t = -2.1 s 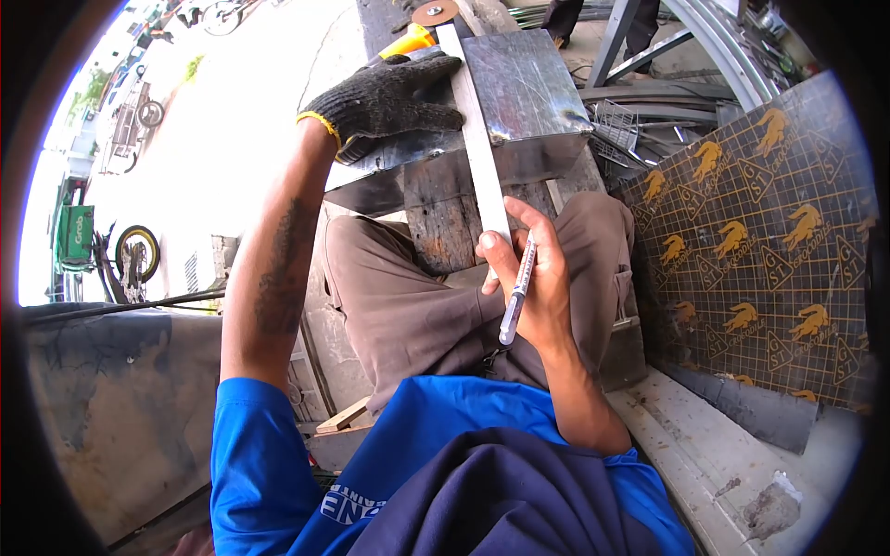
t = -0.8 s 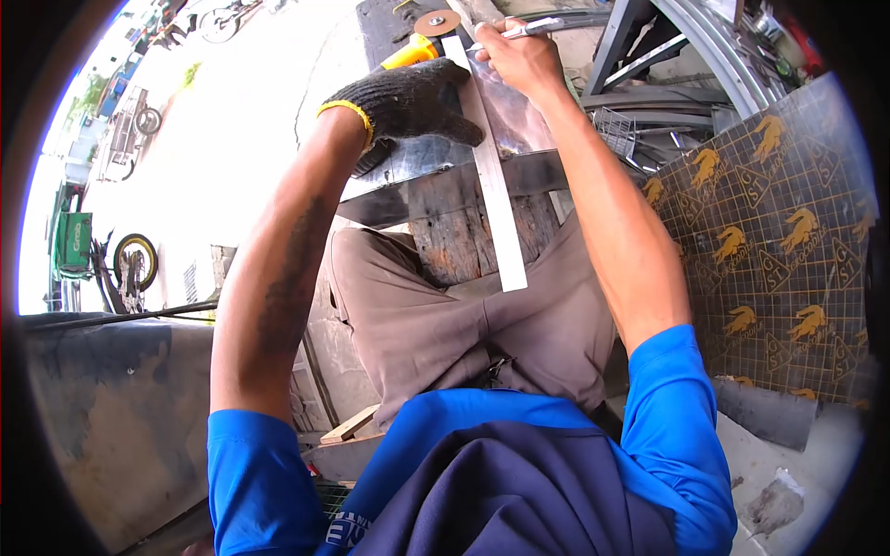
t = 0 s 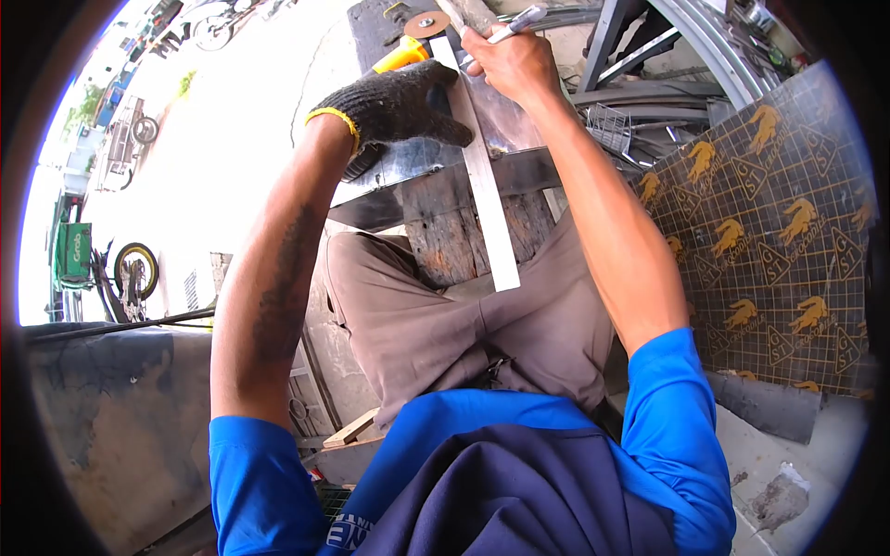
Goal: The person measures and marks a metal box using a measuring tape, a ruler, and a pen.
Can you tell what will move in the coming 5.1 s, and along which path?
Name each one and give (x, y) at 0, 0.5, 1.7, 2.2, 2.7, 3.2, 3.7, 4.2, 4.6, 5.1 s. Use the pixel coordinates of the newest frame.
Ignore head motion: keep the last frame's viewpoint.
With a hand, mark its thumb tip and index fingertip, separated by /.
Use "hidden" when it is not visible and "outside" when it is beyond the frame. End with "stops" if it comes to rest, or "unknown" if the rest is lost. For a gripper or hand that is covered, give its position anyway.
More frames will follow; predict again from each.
steel ruler: (477, 156) (478, 158) (466, 131) (448, 118) (441, 129) (423, 85) outside outside outside (602, 41)
white pen: (503, 35) (533, 80) (496, 258) (513, 259) (521, 250) (526, 191) (574, 43) (592, 36) (595, 114) (597, 186)
shiny sheet-metal box: (451, 147) (451, 147) (451, 147) (451, 147) (451, 147) (451, 147) (426, 127) (418, 108) (411, 117) (428, 130)
black and yellow tape measure: (362, 161) (362, 162) (353, 165) (429, 256) (444, 259) (453, 261) stops
left hand: (464, 142)/(449, 76) (463, 140)/(450, 86) (440, 135)/(428, 71) (446, 256)/(444, 198) (478, 276)/(472, 240) (271, 163)/(265, 157) (317, 94)/(330, 113) (295, 96)/(292, 90) (306, 158)/(303, 146) (333, 199)/(319, 184)
right hand: (461, 36)/(477, 56) (479, 81)/(499, 100) (475, 224)/(500, 207) (486, 227)/(510, 221) (501, 215)/(522, 205) (508, 164)/(527, 137) (546, 42)/(564, 36) (545, 19)/(571, 22) (558, 73)/(585, 88) (571, 135)/(595, 150)

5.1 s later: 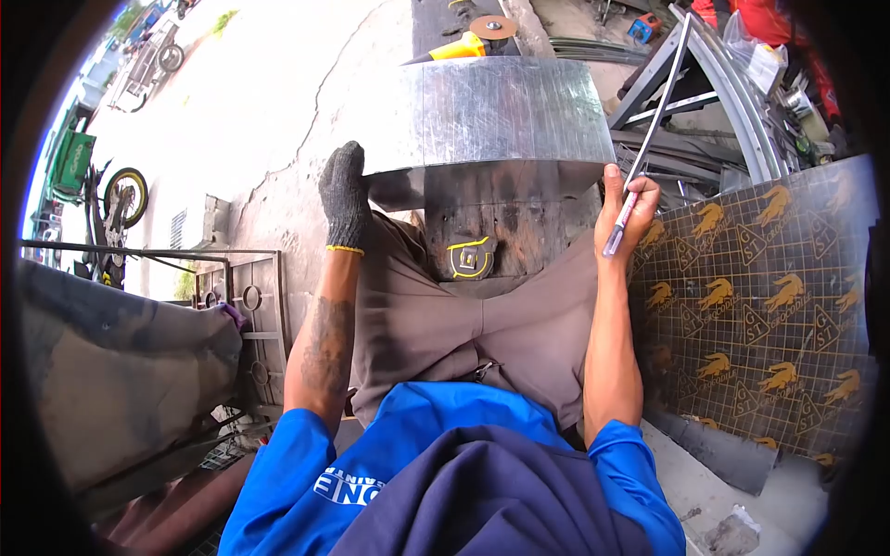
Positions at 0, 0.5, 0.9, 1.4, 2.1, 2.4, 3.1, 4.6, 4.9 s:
steel ruler: (665, 97) (501, 115) (481, 148) (507, 156) stops
white pen: (622, 221) (568, 234) (554, 210) (573, 259) (624, 43) (612, 65) (570, 25) (551, 22) (552, 23)
black and yellow tape measure: (470, 259) (478, 257) (484, 257) (501, 269) (445, 71) (410, 88) stops
left hand: (363, 168)/(353, 149) (493, 273)/(486, 233) (488, 275)/(482, 234) (516, 298)/(506, 219) (490, 41)/(475, 40) (463, 62)/(424, 71) (455, 59)/(420, 81) (448, 63)/(409, 73) (449, 63)/(410, 72)
right hand: (611, 170)/(628, 189) (546, 199)/(574, 194) (528, 199)/(548, 175) (530, 224)/(537, 200) (584, 27)/(599, 22) (592, 59)/(609, 62) (520, 1)/(519, 25) (516, 24)/(524, 46) (516, 25)/(524, 45)

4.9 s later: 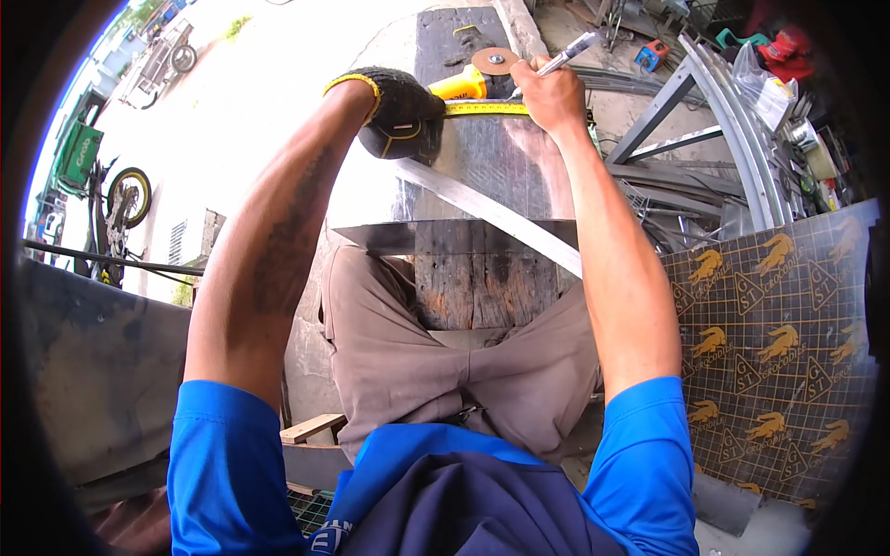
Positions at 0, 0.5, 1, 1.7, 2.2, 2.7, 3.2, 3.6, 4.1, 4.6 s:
white pen: (555, 64) (562, 64) (617, 160) (555, 319) (519, 341) (515, 334) (529, 332) stops
black and yellow tape measure: (399, 136) (398, 137) (396, 139) (418, 332) (439, 321) (456, 312) stops
left hand: (444, 107)/(404, 114) (444, 107)/(404, 114) (443, 109)/(403, 120) (469, 312)/(436, 277) (496, 308)/(495, 282) (470, 189)/(475, 143) (487, 191)/(499, 120) (487, 204)/(502, 120) stops
right hand: (516, 65)/(524, 87) (518, 64)/(525, 87) (557, 106)/(542, 125) (543, 289)/(558, 268) (498, 311)/(519, 288) (493, 299)/(507, 271) (511, 289)/(523, 259) stops

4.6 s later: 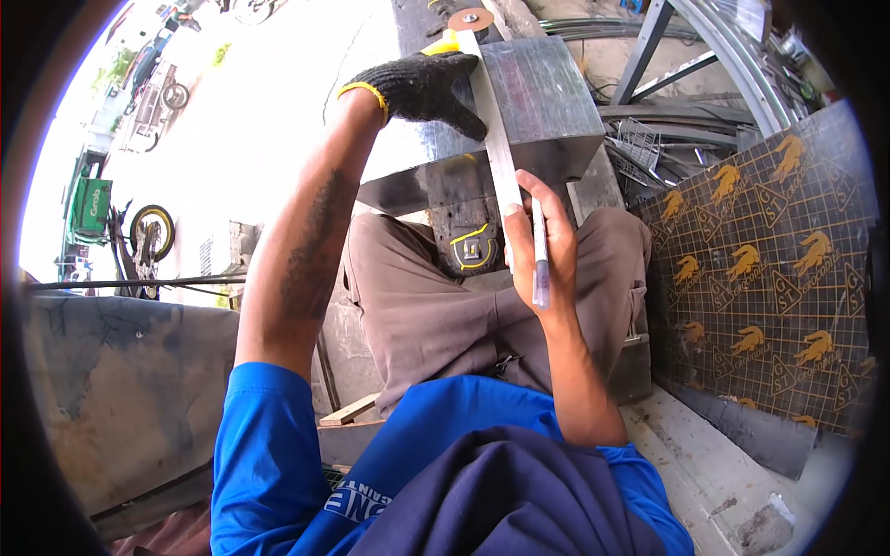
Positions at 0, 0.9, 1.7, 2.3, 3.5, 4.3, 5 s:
white pen: (540, 250) (548, 247) (539, 53) (542, 63) (527, 41) (517, 37) (541, 67)
right hand: (508, 209)/(518, 177) (518, 202)/(524, 174) (499, 38)/(508, 46) (497, 38)/(499, 49) (496, 31)/(500, 42) (486, 34)/(498, 35) (503, 62)/(515, 67)

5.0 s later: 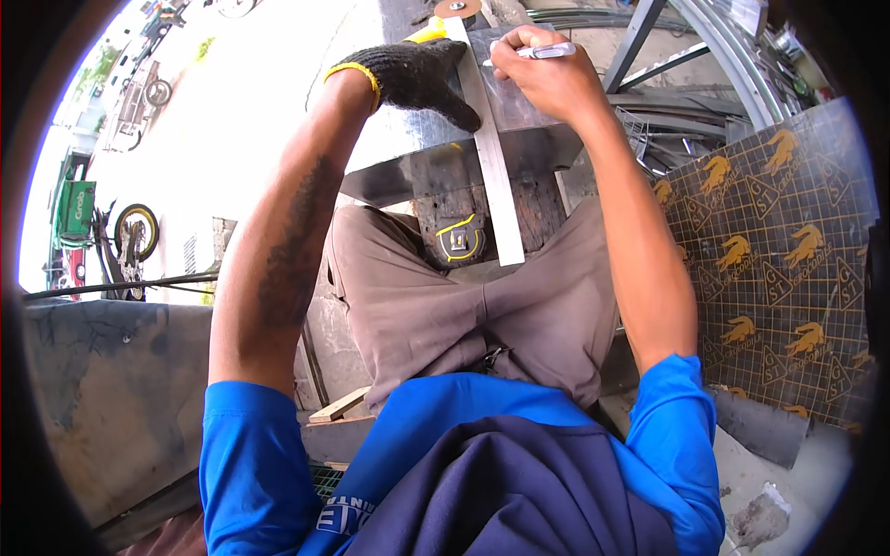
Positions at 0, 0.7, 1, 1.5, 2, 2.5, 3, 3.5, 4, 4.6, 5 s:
steel ruler: (487, 135) (486, 136) (486, 135) (471, 108) outside outside outside (633, 59) (463, 95) (519, 116) (536, 78)
white pen: (531, 54) (569, 130) (613, 179) (494, 214) (583, 52) (580, 27) (622, 106) (622, 198) (595, 195) (651, 211) (667, 166)
shiny sheet-metal box: (466, 120) (466, 120) (466, 120) (466, 120) (451, 110) (456, 105) (459, 95) (465, 116) stops
left hand: (469, 125)/(457, 53) (477, 104)/(466, 52) (478, 122)/(465, 53) (456, 117)/(438, 65) (337, 95)/(336, 87) (332, 73)/(330, 72) (313, 99)/(320, 109) (330, 164)/(334, 156) (344, 187)/(300, 181) (418, 213)/(409, 187) (470, 182)/(456, 142)
right hand: (493, 48)/(504, 55) (527, 114)/(531, 126) (565, 131)/(554, 141) (488, 199)/(502, 172) (562, 39)/(579, 31) (548, 21)/(568, 17) (586, 60)/(612, 71) (599, 150)/(621, 167) (557, 175)/(582, 169) (608, 207)/(632, 185) (624, 140)/(645, 137)

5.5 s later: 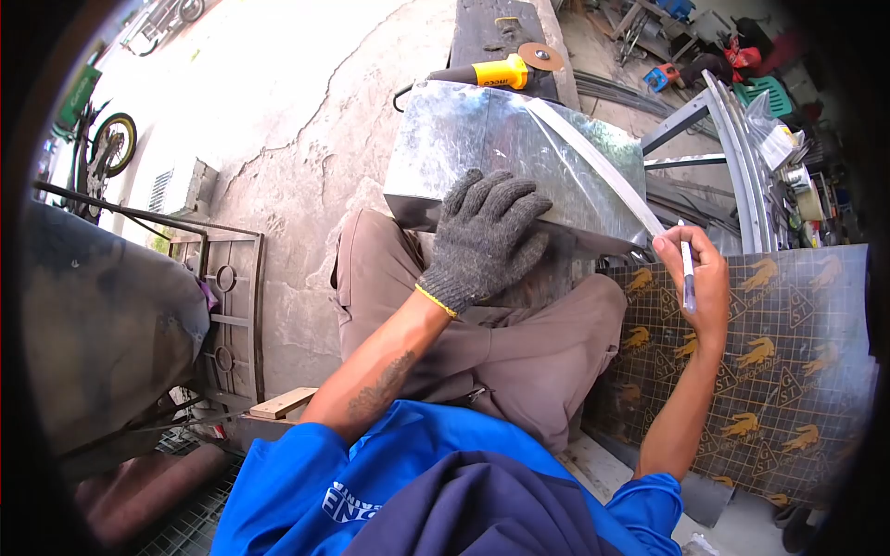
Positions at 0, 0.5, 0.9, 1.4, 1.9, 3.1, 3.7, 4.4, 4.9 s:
steel ruler: (602, 165) (607, 170) (529, 131) (517, 127) (638, 184) (648, 212) (637, 213) (656, 224) (619, 199)
white pen: (687, 267) (697, 268) (635, 216) (629, 204) (711, 286) (688, 329) (684, 330) (687, 342) (664, 320)
right hand: (658, 241)/(667, 242) (667, 243)/(676, 244) (599, 191)/(610, 190) (589, 181)/(604, 182) (685, 259)/(691, 262) (670, 296)/(670, 300) (668, 297)/(663, 303) (674, 306)/(670, 313) (647, 286)/(649, 291)

